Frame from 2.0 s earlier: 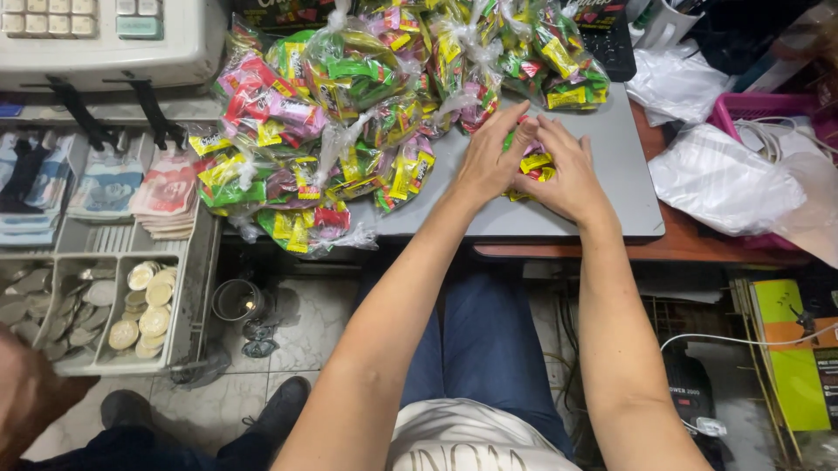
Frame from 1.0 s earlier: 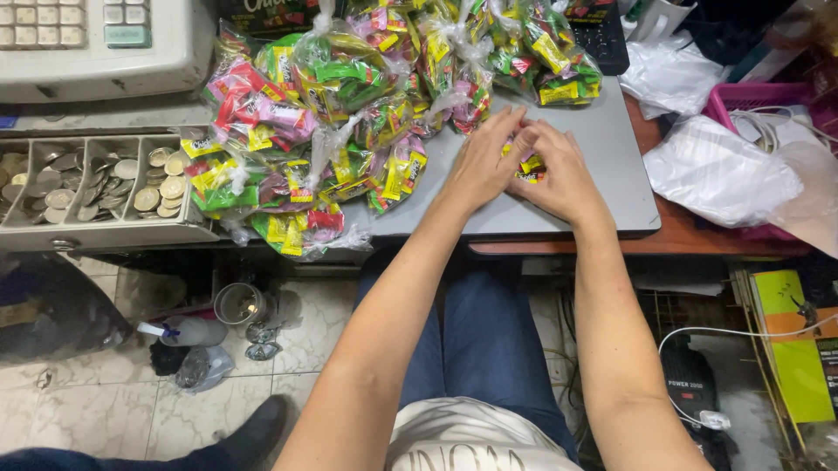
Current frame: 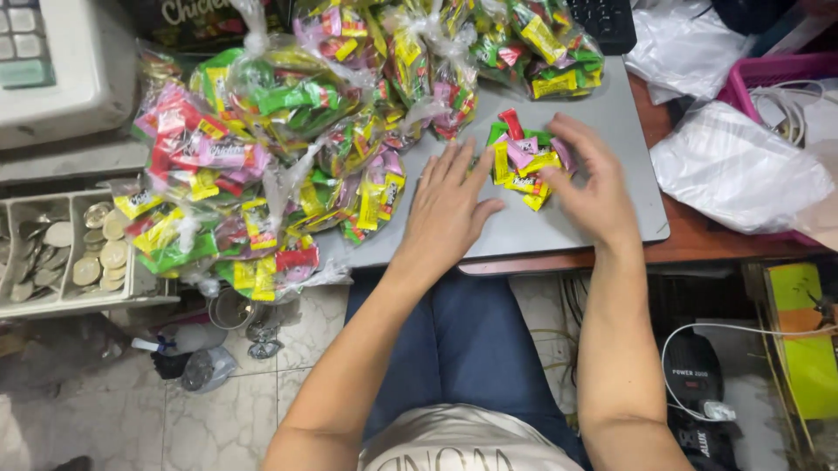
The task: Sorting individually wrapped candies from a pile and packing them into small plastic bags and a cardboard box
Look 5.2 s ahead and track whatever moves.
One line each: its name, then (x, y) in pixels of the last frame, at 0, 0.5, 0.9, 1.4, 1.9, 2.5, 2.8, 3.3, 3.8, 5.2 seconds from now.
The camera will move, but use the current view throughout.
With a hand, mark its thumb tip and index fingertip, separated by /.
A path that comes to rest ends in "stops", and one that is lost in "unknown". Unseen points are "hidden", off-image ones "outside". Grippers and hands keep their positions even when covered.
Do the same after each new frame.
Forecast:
clear plastic bag: hidden hidden hidden hidden hidden hidden (698, 152) (727, 153) (616, 272) (504, 331)
stack of plastic bags: (736, 170) (736, 170) (736, 170) (737, 164) (735, 141) (700, 105) (698, 100) (688, 105) (683, 139) (683, 139)
left hand: (503, 206)/(490, 151) (514, 178)/(519, 160) (728, 218)/(711, 218) (710, 204)/(714, 202) (696, 147)/(711, 144) (739, 176)/(724, 128) (727, 200)/(718, 115) (643, 141)/(646, 147) (550, 159)/(580, 141) (489, 332)/(473, 311)
right hand: (539, 171)/(550, 123) (604, 170)/(606, 151) outside (782, 224)/(753, 194) (760, 182)/(758, 184) (684, 157)/(687, 155) (684, 155)/(691, 148) (796, 166)/(797, 173) (717, 235)/(712, 241) (475, 359)/(496, 326)

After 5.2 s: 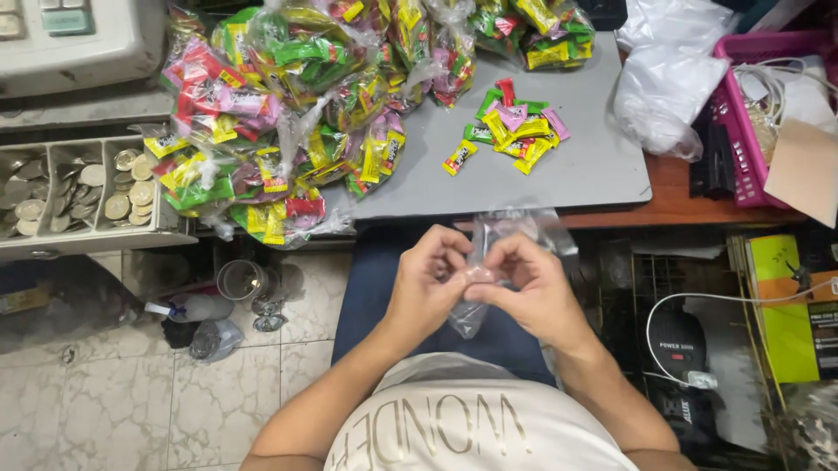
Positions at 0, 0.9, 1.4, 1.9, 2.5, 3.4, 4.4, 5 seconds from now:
clear plastic bag: (495, 268) (475, 295) (477, 277) (480, 250) (491, 270) (481, 269) (488, 258) (483, 244)
yellow wrapped candy: (532, 156) (532, 156) (532, 156) (533, 149) (483, 259) hidden hidden hidden
green wrapped candy: (478, 133) (478, 133) (478, 133) (478, 133) (478, 133) (478, 133) (478, 132) (492, 164)
left hand: (481, 270)/(467, 250) (480, 264)/(460, 245) (456, 264)/(459, 275) (441, 268)/(480, 235) (478, 266)/(515, 230) (482, 278)/(501, 247) (478, 274)/(498, 237) (478, 260)/(490, 217)
right hand: (467, 293)/(487, 264) (474, 301)/(493, 254) (500, 288)/(474, 277) (502, 221)/(523, 162) (496, 261)/(491, 252) (489, 260)/(479, 258) (497, 145)/(488, 124) (499, 220)/(486, 217)

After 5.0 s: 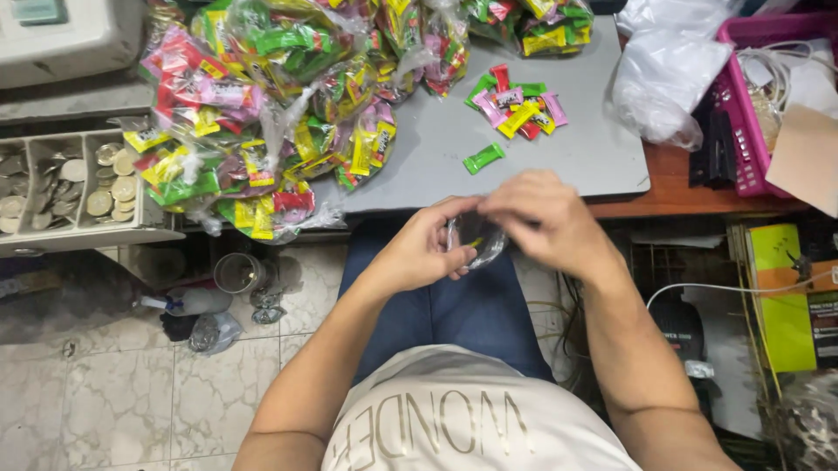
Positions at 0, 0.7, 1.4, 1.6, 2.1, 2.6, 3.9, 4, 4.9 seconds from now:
clear plastic bag: (477, 239) (477, 241) (474, 237) (480, 239) (474, 233) (480, 240) (472, 193) (487, 159) (484, 93)
green wrapped candy: (483, 158) (518, 172) hidden hidden hidden hidden hidden hidden hidden
yellow wrapped candy: (519, 119) (519, 119) (526, 119) (492, 218) hidden hidden hidden hidden hidden
red wrapped candy: (529, 131) (529, 131) (529, 131) (529, 131) (517, 176) hidden hidden hidden hidden
pink wrapped candy: (554, 109) (554, 109) (554, 109) (554, 109) (554, 109) (554, 109) (553, 147) (555, 170) hidden
yellow wrapped candy: (543, 123) (543, 123) (543, 123) (543, 123) (543, 123) (543, 123) (543, 123) (540, 123) (526, 123)
left hand: (471, 256)/(483, 211) (472, 256)/(483, 217) (471, 257)/(480, 209) (482, 255)/(491, 206) (470, 252)/(481, 204) (476, 260)/(486, 209) (486, 199)/(490, 118) (501, 168)/(508, 87) (491, 98)/(500, 10)
right hand: (491, 215)/(478, 212) (532, 183)/(503, 173) (532, 131)/(520, 125) (485, 224)/(485, 209) (516, 211)/(516, 184) (515, 188)/(509, 168) (531, 216)/(542, 170) (551, 202)/(541, 189) (533, 136)/(530, 118)

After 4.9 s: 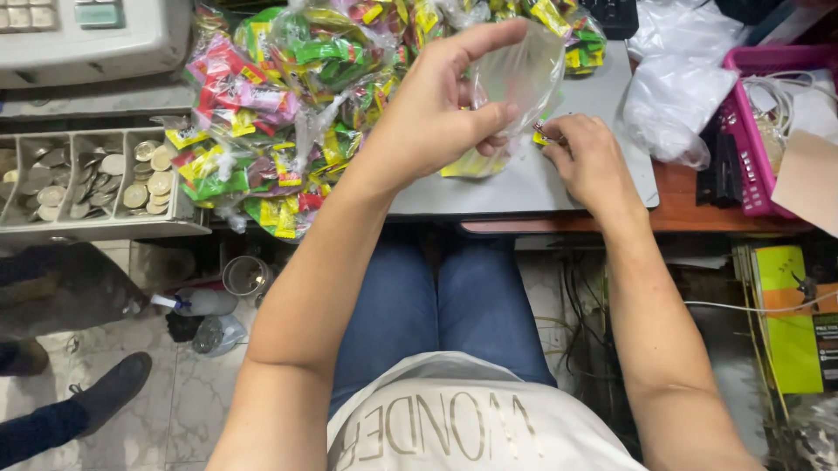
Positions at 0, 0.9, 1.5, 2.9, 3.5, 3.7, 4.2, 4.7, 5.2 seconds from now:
clear plastic bag: (508, 105) (499, 104) (506, 103) (478, 94) (488, 99) (484, 100) (486, 104) (485, 99) (493, 96)
left hand: (515, 109)/(527, 30) (501, 113)/(516, 35) (509, 116)/(526, 36) (484, 97)/(498, 18) (492, 104)/(507, 20) (485, 103)/(504, 21) (500, 101)/(518, 23) (489, 100)/(506, 17) (505, 95)/(529, 23)
right hand: (547, 149)/(544, 132) (545, 136)/(545, 113) (572, 45)/(596, 7) (548, 88)/(566, 80) (506, 124)/(521, 112) (520, 133)/(526, 130) (527, 67)/(541, 63) (512, 120)/(506, 106) (600, 47)/(632, 68)

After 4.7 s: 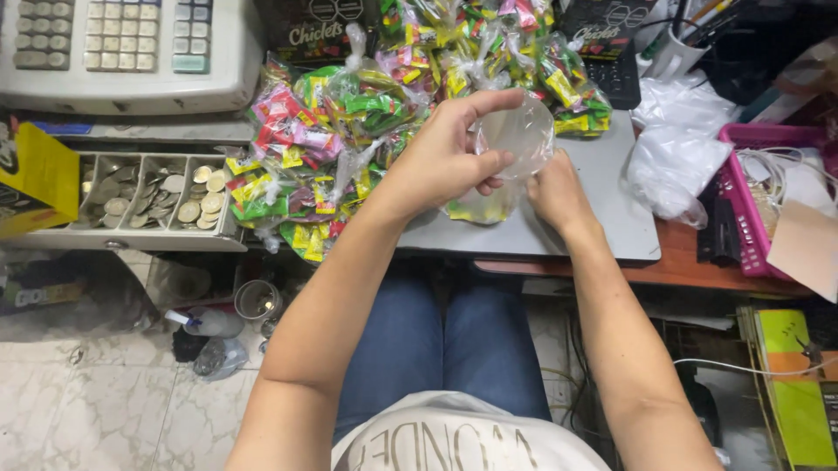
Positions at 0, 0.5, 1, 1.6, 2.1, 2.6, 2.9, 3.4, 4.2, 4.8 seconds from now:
clear plastic bag: (504, 157) (510, 156) (523, 129) (517, 135) (513, 130) (524, 136) stops
black and yellow Chiclets box: (33, 181) (33, 181) (33, 181) (33, 181) (33, 181) (33, 181) outside (153, 175) (579, 189) (591, 192)
left hand: (508, 158)/(525, 94) (521, 155)/(544, 100) (519, 102)/(554, 52) (517, 113)/(547, 77) (504, 111)/(547, 67) (270, 135)/(263, 94) outside (2, 214)/outside (584, 230)/(597, 167) (605, 248)/(596, 213)
right hand: (525, 176)/(521, 163) (602, 123)/(630, 141) (557, 100)/(558, 100) (554, 119)/(540, 120) (550, 103)/(540, 96) (260, 148)/(245, 131) outside (128, 236)/(112, 121) (607, 233)/(638, 194) (605, 232)/(624, 192)

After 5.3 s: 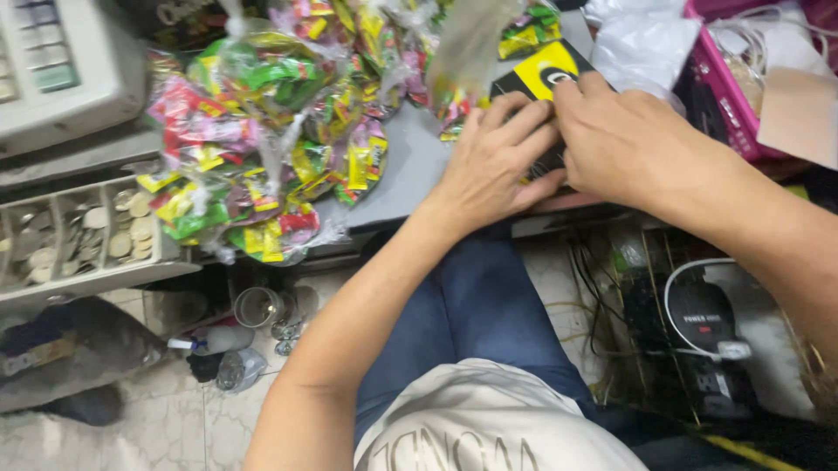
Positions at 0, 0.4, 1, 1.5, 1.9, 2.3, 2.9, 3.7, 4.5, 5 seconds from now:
black and yellow Chiclets box: (547, 98) (554, 106) (547, 101) (545, 100) (532, 93) (532, 84) (539, 97) (528, 87) (548, 93) (547, 94)
left hand: (567, 171)/(557, 129) (571, 169)/(568, 127) (571, 166)/(574, 139) (579, 157)/(568, 139) (575, 158)/(566, 141) (570, 159)/(564, 143) (564, 163)/(566, 147) (572, 162)/(571, 149) (581, 158)/(575, 137) (578, 160)/(578, 130)
right hand: (574, 142)/(569, 108) (580, 136)/(589, 117) (615, 120)/(606, 119) (600, 136)/(622, 137) (578, 133)/(590, 115) (556, 125)/(562, 120) (592, 130)/(614, 133) (562, 121)/(562, 119) (592, 127)/(596, 132) (617, 88)/(627, 86)

